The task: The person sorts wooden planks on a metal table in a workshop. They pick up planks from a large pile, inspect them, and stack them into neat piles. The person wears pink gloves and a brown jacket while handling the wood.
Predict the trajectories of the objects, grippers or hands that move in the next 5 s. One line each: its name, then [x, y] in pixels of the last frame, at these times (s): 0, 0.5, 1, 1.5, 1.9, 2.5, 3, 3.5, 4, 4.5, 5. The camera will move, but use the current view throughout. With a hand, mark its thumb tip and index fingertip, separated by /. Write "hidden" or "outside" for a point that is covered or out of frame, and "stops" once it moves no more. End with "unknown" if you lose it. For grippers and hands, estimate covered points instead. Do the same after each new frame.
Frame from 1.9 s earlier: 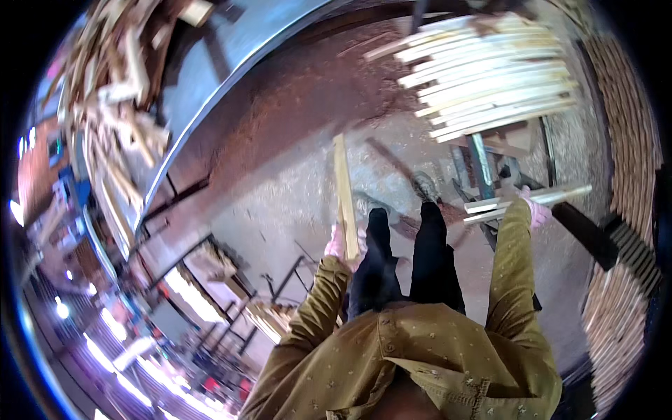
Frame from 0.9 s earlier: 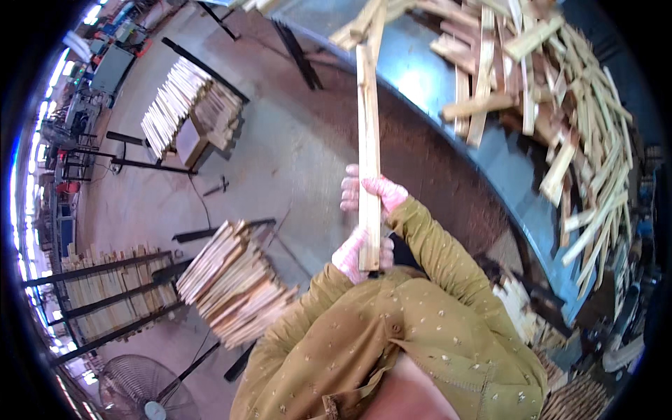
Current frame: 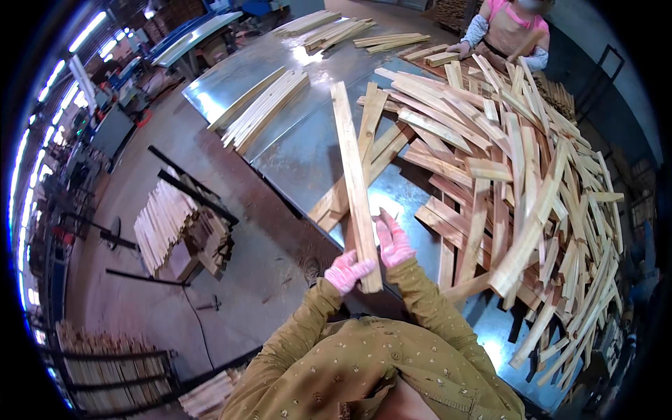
pale wooden plank: [355, 184] [324, 154] [316, 148] [315, 152] [309, 150] [316, 137] [315, 138] [302, 143] stops
narrow wooden plank: hidden [379, 135] [370, 160] [324, 152] [314, 131] [313, 129] [313, 135] [308, 136] stops
long curved wooden plank: [369, 126] [369, 126] [369, 126] [369, 126] [367, 136] [348, 126] [349, 126] [312, 113] [333, 154] [342, 156] [333, 158]
pair of wide wooden planks: [362, 175] [362, 175] [362, 175] [362, 175] [362, 175] [362, 175] [362, 175] [373, 164] [354, 179] [365, 184] [351, 168]
left hand: [373, 261]/[375, 248] [305, 183]/[319, 193] [308, 182]/[314, 185] [303, 193]/[307, 192] [280, 184]/[273, 172] [291, 198]/[278, 162] [287, 183]/[274, 158] [299, 164]/[304, 159] [322, 190]/[325, 191] [337, 199]/[340, 194] [324, 167]/[338, 179]
right hand: [376, 227]/[379, 211] [357, 179]/[377, 158] [356, 206]/[385, 192] [317, 170]/[333, 166] [352, 194]/[377, 189] [339, 178]/[340, 178] [330, 179]/[340, 175] [331, 192]/[368, 182] [356, 203]/[347, 192] [359, 189]/[367, 199] [339, 179]/[348, 176]

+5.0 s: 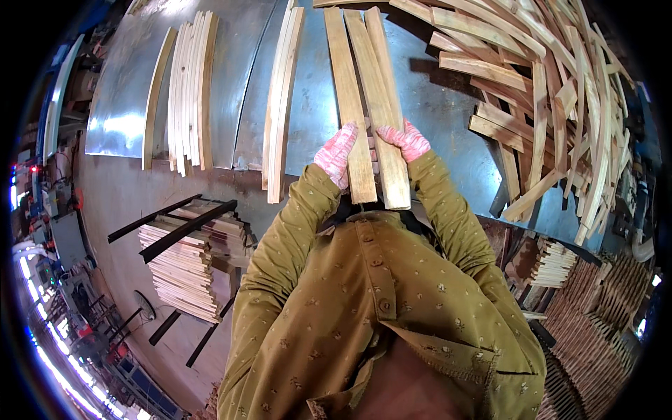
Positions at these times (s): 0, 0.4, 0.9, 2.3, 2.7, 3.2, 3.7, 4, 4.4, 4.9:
pale wooden plank: [280, 103] [280, 103] [278, 96] [286, 97] [304, 91] [302, 87] [327, 73] [341, 69] [327, 70] [311, 79]
narrow wooden plank: [272, 92] [272, 92] [270, 94] [275, 97] [291, 93] [153, 87] [163, 116] [115, 263] [174, 264] hidden
long curved wooden plank: [349, 103] [306, 88] [293, 101] [295, 96] [312, 87] [308, 84] [330, 69] [345, 65] [329, 64] [310, 79]
pair of wide wooden planks: [380, 105] [382, 101] [319, 84] [299, 94] [311, 85] [301, 79] [323, 66] [337, 64] [313, 65] [302, 79]
thin bowed wooden plank: [153, 97] [153, 97] [153, 97] [153, 97] [153, 97] [153, 97] [157, 121] [113, 268] [172, 268] hidden
left hand: [350, 123]/[368, 125] [311, 155]/[312, 149] [291, 165]/[252, 145] [280, 154]/[276, 146] [301, 150]/[285, 142] [159, 155]/[156, 149] [157, 149]/[158, 145] [135, 266]/[134, 267] [197, 267]/[196, 277] [173, 286]/[173, 288]
right hand: [379, 130]/[376, 114] [382, 141]/[392, 112] [307, 113]/[324, 101] [293, 115]/[318, 99] [299, 109]/[332, 82] [290, 120]/[315, 83] [320, 104]/[351, 84] [329, 56]/[362, 33] [284, 66]/[277, 35] [293, 137]/[337, 97]

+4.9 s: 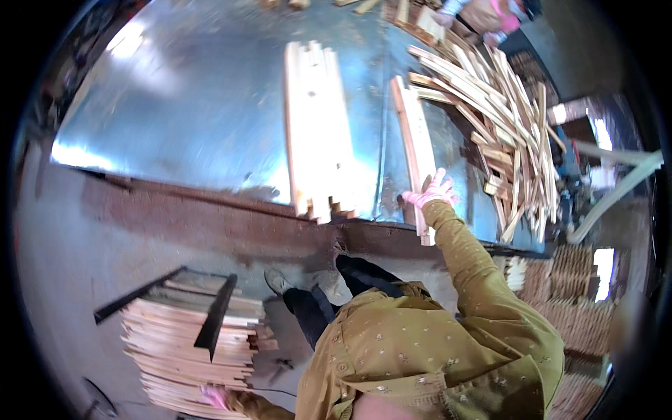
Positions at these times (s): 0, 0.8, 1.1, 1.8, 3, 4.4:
pale wooden plank: [416, 152] [396, 145] [361, 123] [230, 116] hidden hidden
long curved wooden plank: [421, 152] [401, 147] [367, 123] [240, 116] hidden hidden
pair of wide wooden planks: [427, 152] [407, 149] [373, 124] [251, 117] hidden hidden
neat stack of pale planks: [318, 131] [318, 131] [318, 131] [214, 108] [189, 100] [189, 100]
left hand: [198, 386]/[193, 389] [408, 197]/[381, 192] [368, 184]/[336, 185] [162, 148]/[154, 154] [158, 152]/[145, 152] [178, 319]/[178, 320]
right hand: [407, 196]/[445, 170] [404, 167]/[400, 156] [362, 167]/[370, 147] [217, 166]/[254, 146] [260, 9]/[269, 5] [338, 191]/[336, 173]

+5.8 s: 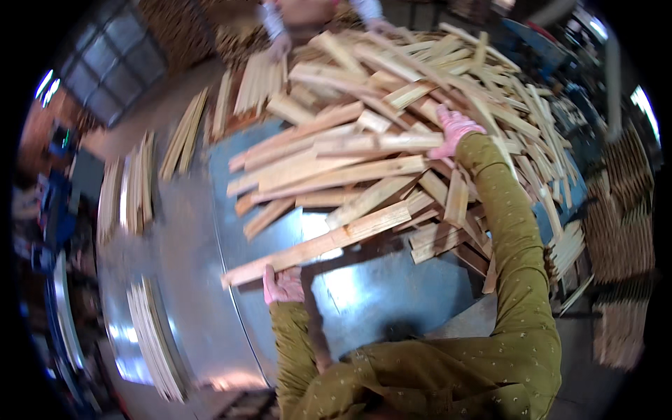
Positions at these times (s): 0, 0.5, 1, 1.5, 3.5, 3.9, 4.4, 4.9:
knotted wooden plank: [315, 247] [315, 296] [315, 296] [315, 296] [254, 323] [238, 323] [258, 312] [256, 310]
flat tan wooden plank: [378, 144] [314, 216] [323, 326] [315, 308] [299, 303] stops
slim curved wooden planks: hidden [429, 188] [367, 230] [271, 330] [228, 322] [232, 317] [195, 343] [197, 353]
left hand: [267, 269]/[275, 260] outside [365, 384]/[369, 362] [285, 328]/[288, 320] [233, 312]/[246, 308] [239, 316]/[244, 311] [213, 358]/[196, 357] [271, 329]/[277, 322]
right hand: [436, 153]/[442, 103] [372, 237]/[348, 210] [409, 295]/[419, 263] [364, 306]/[360, 280] [300, 362]/[294, 327] [267, 366]/[268, 335] [300, 338]/[299, 325] [312, 283]/[321, 250]

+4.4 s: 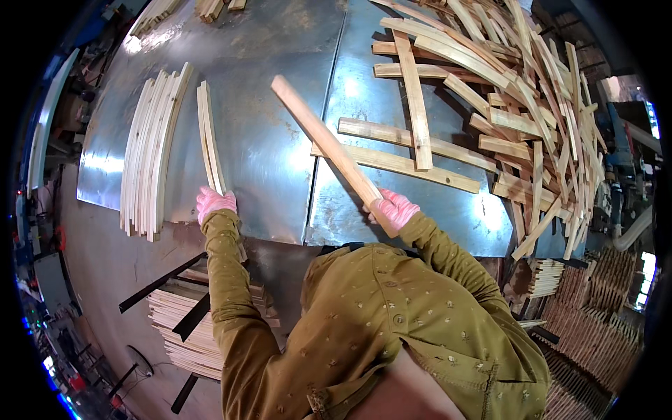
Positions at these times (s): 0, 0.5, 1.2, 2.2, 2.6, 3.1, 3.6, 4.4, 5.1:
knotted wooden plank: [334, 152] [335, 149] [293, 160] [308, 143] stops
flat tan wooden plank: [397, 164] [397, 164] [389, 178] [392, 128] stops
curved pale wooden plank: [420, 140] [420, 140] [395, 140] [413, 131] stops
reddish curved wooden plank: [415, 100] [418, 90] [407, 112] [396, 97] stops
left hand: [226, 190]/[201, 182] [348, 177]/[352, 173] [314, 236]/[323, 226] [291, 250]/[361, 201] [317, 263]/[416, 217] [367, 227]/[423, 204] [385, 237]/[444, 222] [411, 253]/[444, 227] [338, 181]/[344, 185]
right hand: [375, 201]/[372, 188] [411, 154]/[437, 131] [437, 184]/[452, 150] [392, 188]/[385, 172] [409, 238]/[400, 215] [408, 253]/[405, 236] [422, 254]/[425, 247] [425, 257]/[427, 245] [448, 175]/[457, 153]

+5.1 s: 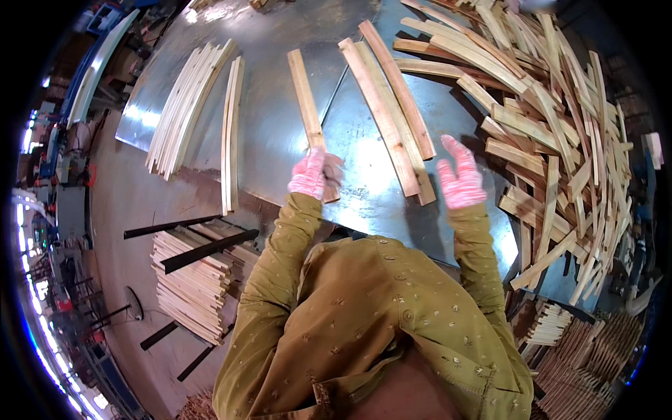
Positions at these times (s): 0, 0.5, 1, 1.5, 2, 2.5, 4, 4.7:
neat stack of pale planks: [186, 107] [186, 107] [186, 107] [186, 107] [186, 107] [186, 107] [180, 105] [200, 91]
knotted wooden plank: [311, 121] [311, 100] [324, 119] [326, 109] [333, 125] [341, 130] hidden hidden
flat tan wooden plank: [380, 115] [383, 110] [336, 121] [335, 108] [339, 122] [348, 127] hidden hidden
curved pale wooden plank: [397, 121] [397, 121] [383, 100] [349, 95] [348, 109] [357, 116] hidden hidden
slim curved wooden planks: [231, 134] [231, 134] [231, 134] [231, 134] [231, 134] [231, 134] [165, 172] [274, 101]
reddish curved wooden plank: [400, 88] [400, 88] [400, 88] [391, 82] [345, 129] [360, 130] hidden hidden
left hand: [321, 150]/[330, 157] [328, 156]/[312, 141] [352, 163]/[340, 163] [349, 159]/[312, 143] [348, 161]/[336, 148] [350, 163]/[339, 167] [202, 225]/[195, 225] [293, 138]/[279, 121]
right hand: [434, 163]/[448, 142] [402, 186]/[419, 162] [395, 185]/[415, 165] [403, 148]/[416, 138] [386, 182]/[389, 170] [352, 199]/[371, 165] [207, 135]/[224, 124] [524, 138]/[539, 112]

